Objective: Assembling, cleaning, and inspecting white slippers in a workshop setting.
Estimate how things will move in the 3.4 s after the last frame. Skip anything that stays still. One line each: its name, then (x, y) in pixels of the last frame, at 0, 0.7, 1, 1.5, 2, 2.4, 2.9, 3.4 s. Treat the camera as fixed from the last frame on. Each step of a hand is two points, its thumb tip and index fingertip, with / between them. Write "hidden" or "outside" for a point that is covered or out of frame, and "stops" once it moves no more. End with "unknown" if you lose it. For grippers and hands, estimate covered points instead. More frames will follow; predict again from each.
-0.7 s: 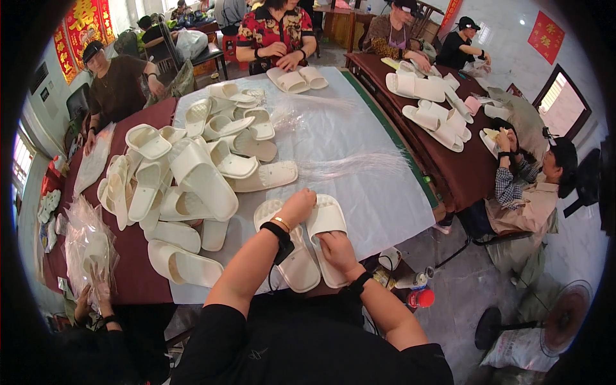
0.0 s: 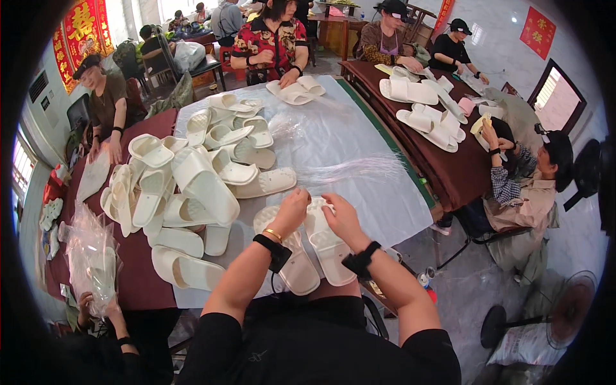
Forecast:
right hand: (326, 204)/(326, 199) (316, 200)/(313, 195) (315, 202)/(311, 198) (314, 202)/(311, 198) (313, 203)/(310, 200) (312, 204)/(311, 202) stops

